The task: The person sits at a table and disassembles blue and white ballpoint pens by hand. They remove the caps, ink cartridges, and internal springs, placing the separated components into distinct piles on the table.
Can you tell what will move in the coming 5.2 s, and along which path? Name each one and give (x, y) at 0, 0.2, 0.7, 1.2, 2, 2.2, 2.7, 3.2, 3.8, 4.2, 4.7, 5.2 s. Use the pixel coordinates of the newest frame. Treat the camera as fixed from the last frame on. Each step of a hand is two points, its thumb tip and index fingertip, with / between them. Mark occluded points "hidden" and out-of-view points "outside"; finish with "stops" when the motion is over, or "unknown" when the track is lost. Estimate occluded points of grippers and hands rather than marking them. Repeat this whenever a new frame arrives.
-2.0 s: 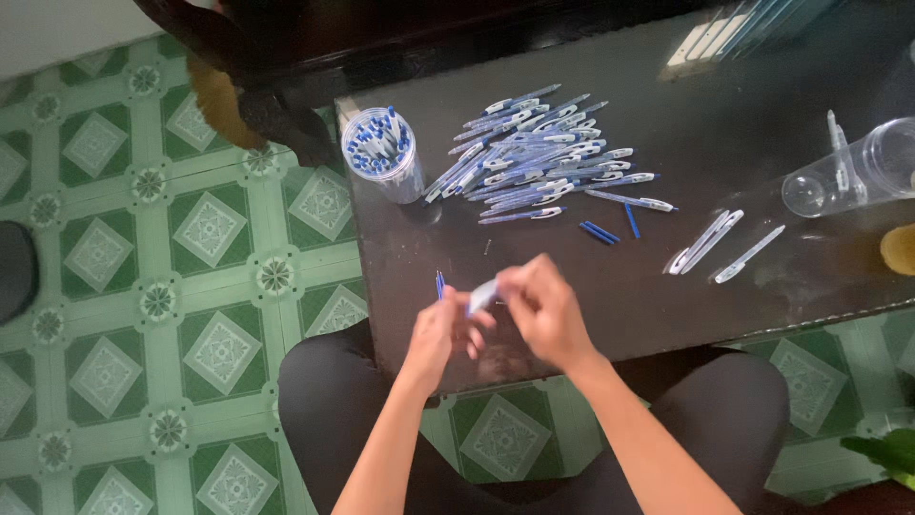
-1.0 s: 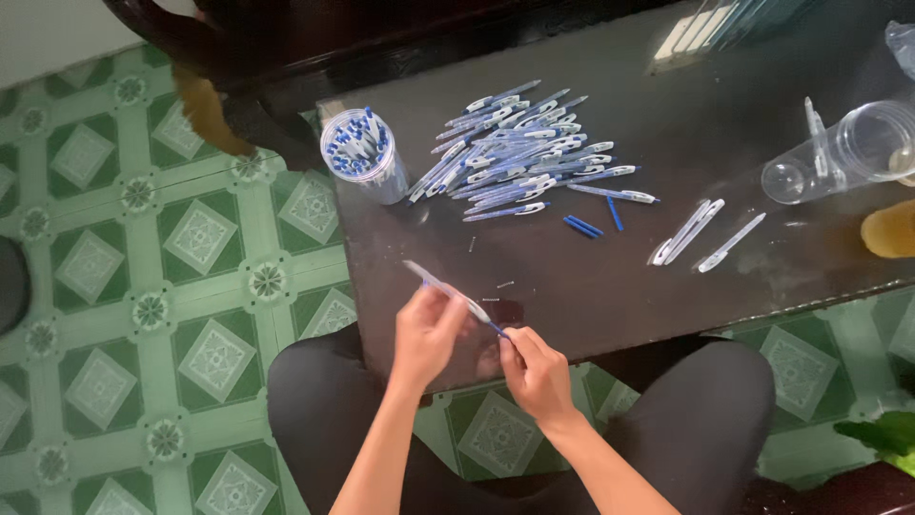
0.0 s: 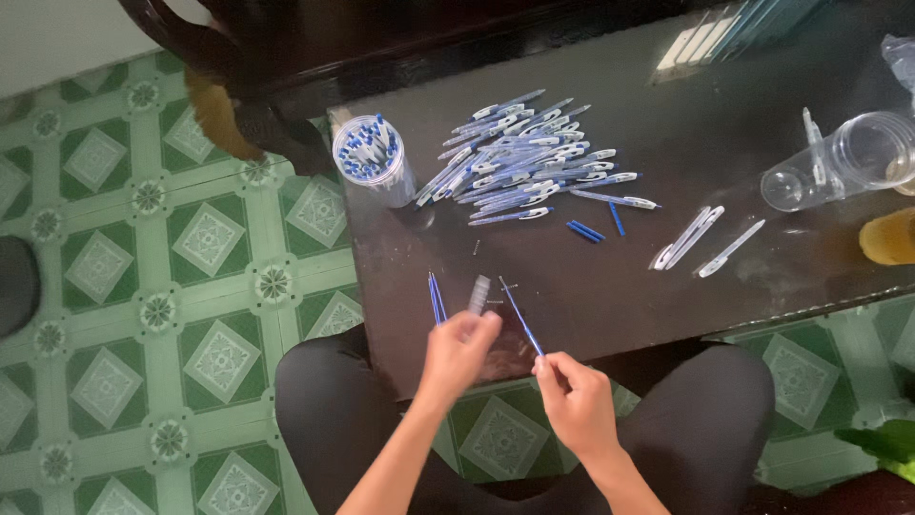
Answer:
clear pen barrel with white clip: (478, 300) (496, 307) (451, 310) (478, 311) (696, 239) stops
clear pen barrel with white clip: (512, 216) (512, 216) (512, 216) (512, 216) (512, 216) (505, 216) (484, 315) (481, 308) (425, 214) (476, 284) (486, 304) (441, 293)
blue ink refill: (518, 313) (515, 320) (462, 307) (447, 291) (444, 289) (441, 288) (440, 285) hidden hidden hidden hidden hidden
blue ink refill: hidden hidden hidden hidden hidden hidden hidden hidden (509, 305) (513, 300) (517, 340) (454, 298)
short blue pen plunger: hidden (529, 359) (642, 256) (657, 219) stops
short blue pen plunger: hidden hidden hidden hidden hidden hidden hidden hidden hidden hidden (529, 371) (566, 311)
left hand: (494, 317)/(488, 346) (516, 326)/(521, 343) (466, 342)/(464, 349) (471, 331)/(466, 339) (441, 308)/(432, 294) (442, 304)/(429, 290) (477, 308)/(485, 299) (471, 300)/(478, 295) (404, 194)/(412, 183) (504, 286)/(506, 283) (503, 308)/(507, 339) (458, 305)/(450, 300)
right hand: (541, 363)/(537, 383) (535, 383)/(534, 403) (629, 272)/(627, 294) (488, 334)/(483, 320) (595, 249)/(599, 242) (535, 226)/(537, 212) (508, 351)/(498, 345) (513, 340)/(502, 362) (534, 341)/(521, 341) (533, 342)/(520, 350) (536, 390)/(524, 402) (574, 323)/(562, 336)

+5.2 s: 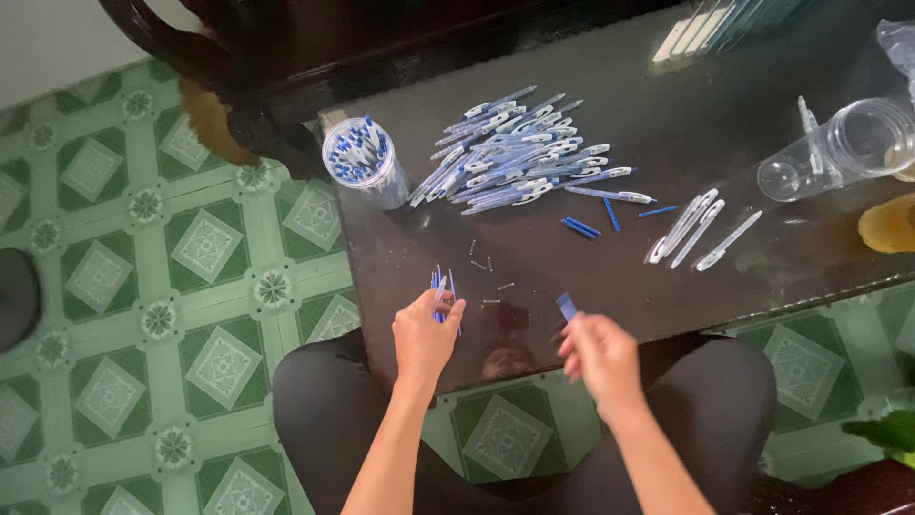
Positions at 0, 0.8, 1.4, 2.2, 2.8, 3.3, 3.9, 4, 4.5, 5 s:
clear pen barrel with white clip: (440, 293) (705, 236) (717, 240) stops
clear pen barrel with white clip: hidden hidden hidden (516, 204) (487, 260) (474, 317) (432, 235) (431, 227) (459, 306) (456, 271)
short blue pen plunger: (568, 308) (595, 298) (572, 233) (569, 227) stops
left hand: (458, 305)/(450, 300) (528, 335)/(524, 303) (584, 282)/(595, 252) (485, 318)/(493, 313) (462, 303)/(458, 278) (462, 306)/(474, 307) (426, 228)/(435, 220) (416, 214)/(424, 205) (490, 297)/(496, 288) (490, 271)/(495, 275)
right hand: (576, 319)/(565, 333) (684, 264)/(696, 255) (659, 265)/(659, 260) (542, 206)/(538, 191) (526, 264)/(526, 266) (508, 359)/(488, 370) (521, 351)/(508, 342) (522, 348)/(508, 338) (524, 345)/(508, 341) (525, 352)/(507, 349)

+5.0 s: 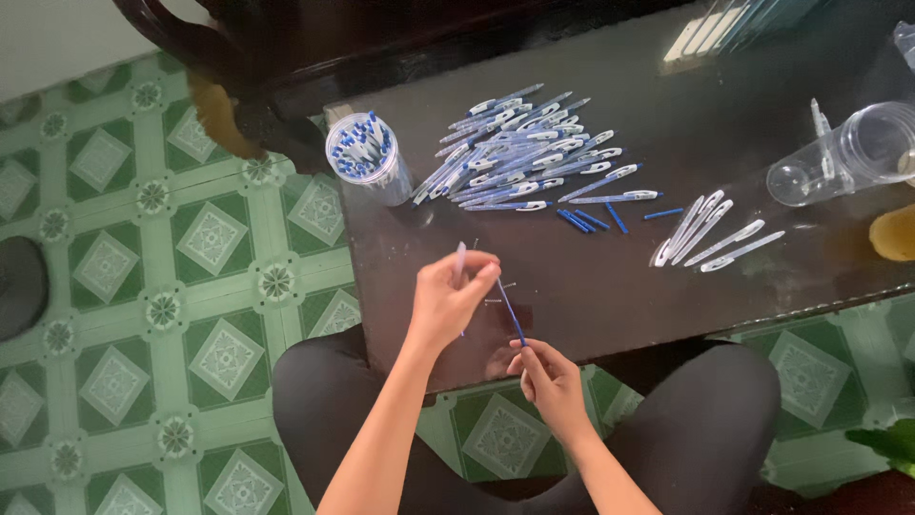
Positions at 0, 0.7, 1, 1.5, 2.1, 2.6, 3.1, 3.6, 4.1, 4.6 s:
clear pen barrel with white clip: (459, 266) (448, 254) (452, 242) (403, 284) (424, 292) (415, 288) (396, 291) (414, 291) (499, 310) (735, 233)
blue ink refill: (509, 306) (501, 286) (502, 302) (469, 307) (437, 292) hidden hidden hidden hidden hidden
bunch of blue ink refills: (438, 289) (438, 289) (438, 289) (438, 289) (427, 298) (425, 294) (412, 294) (408, 302) stops
short blue pen plunger: (520, 338) (510, 310) (517, 332) (450, 339) (623, 245) (643, 247) stops
small metal spring: hidden hidden (529, 312) (529, 312) (529, 312) (509, 302) (455, 229) stops
small metal spring: (492, 300) (492, 300) (492, 300) (492, 300) (492, 300) (492, 300) (492, 288) (496, 257) hidden hidden
left hand: (493, 267)/(498, 271) (482, 259)/(479, 250) (485, 247)/(478, 251) (431, 285)/(426, 288) (445, 305)/(427, 298) (434, 299)/(422, 289) (425, 303)/(413, 297) (444, 292)/(436, 288) (494, 305)/(500, 280) (497, 310)/(501, 301)
right hand: (527, 349)/(509, 346) (523, 325)/(517, 320) (527, 356)/(512, 356) (465, 355)/(455, 358) (610, 261)/(611, 274) (517, 305)/(514, 304) (487, 292)/(498, 284) (504, 249)/(504, 255) (529, 349)/(523, 342) (717, 275)/(717, 273)

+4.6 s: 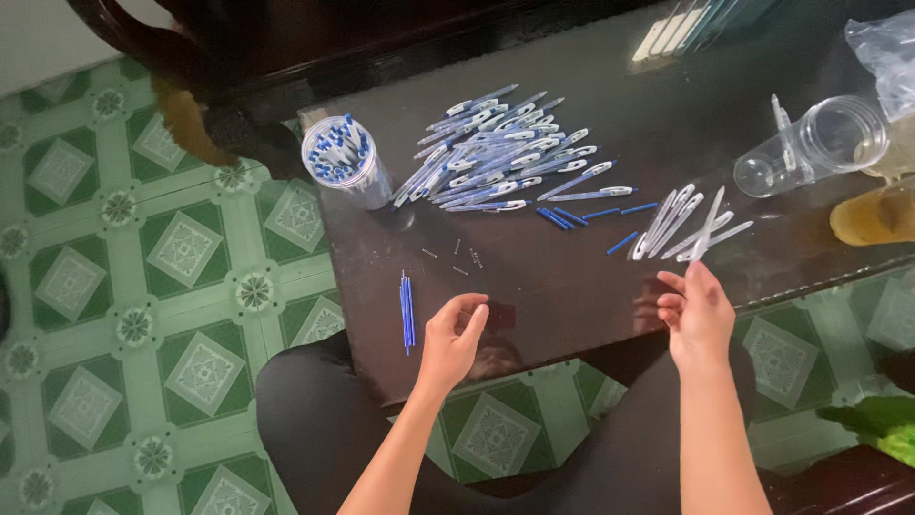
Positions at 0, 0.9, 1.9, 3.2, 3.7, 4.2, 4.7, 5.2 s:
clear pen barrel with white clip: (708, 225) (708, 196) stops
clear pen barrel with white clip: (486, 206) (482, 207) (470, 308) (402, 220) (416, 312) (451, 353) (441, 352) (444, 358)
blue ink refill: hidden hidden hidden (488, 315) (490, 316) (483, 334) (466, 323) (476, 350)
short blue pen plunger: hidden hidden hidden hidden (497, 346) (491, 380) (476, 365) hidden
left hand: (481, 310)/(485, 301) (483, 306)/(484, 298) (462, 299)/(470, 291) (401, 213)/(396, 194) (419, 315)/(428, 329) (496, 348)/(497, 367) (481, 335)/(489, 350) (479, 367)/(478, 372)
right hand: (693, 266)/(692, 264) (514, 216)/(515, 204) (490, 353)/(489, 373) (503, 368)/(486, 376) (509, 361)/(496, 380) (503, 395)/(489, 415) (490, 375)/(485, 398) (493, 306)/(479, 309)

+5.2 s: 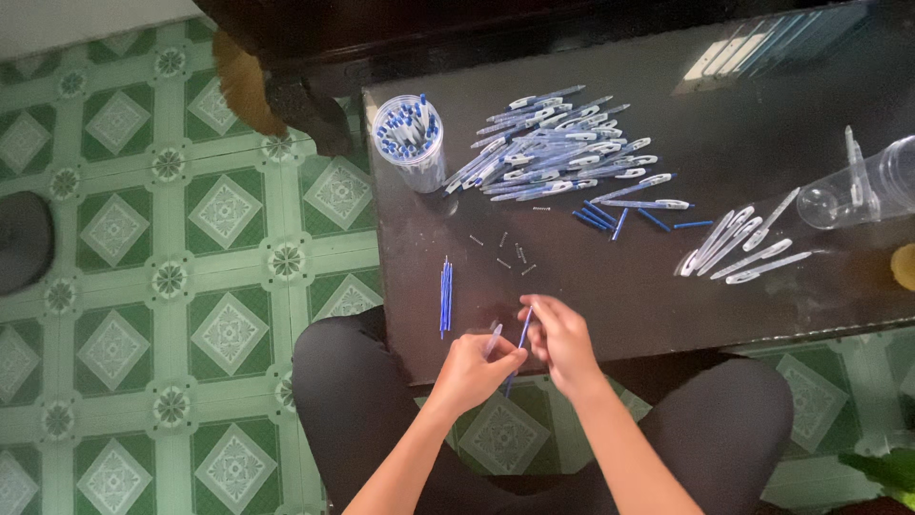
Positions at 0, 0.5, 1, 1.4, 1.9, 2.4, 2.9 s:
clear pen barrel with white clip: (492, 342) (452, 314) (453, 355) (478, 307) (569, 296) (728, 233) (764, 155)
blue ink refill: (522, 339) (463, 294) (473, 283) (468, 273) (468, 273) (468, 273) (464, 266)
bunch of blue ink refills: (446, 296) (446, 296) (446, 296) (446, 296) (446, 296) (454, 282) (459, 270)
left hand: (520, 357)/(518, 362) (469, 321)/(459, 305) (478, 358)/(460, 354) (504, 296)/(492, 304) (560, 279)/(571, 274) (486, 291)/(467, 269) (469, 285)/(449, 267)
right hand: (537, 300)/(522, 302) (513, 335)/(502, 333) (472, 287)/(469, 304) (500, 334)/(492, 327) (570, 315)/(567, 304) (716, 250)/(720, 246) (565, 193)/(563, 185)

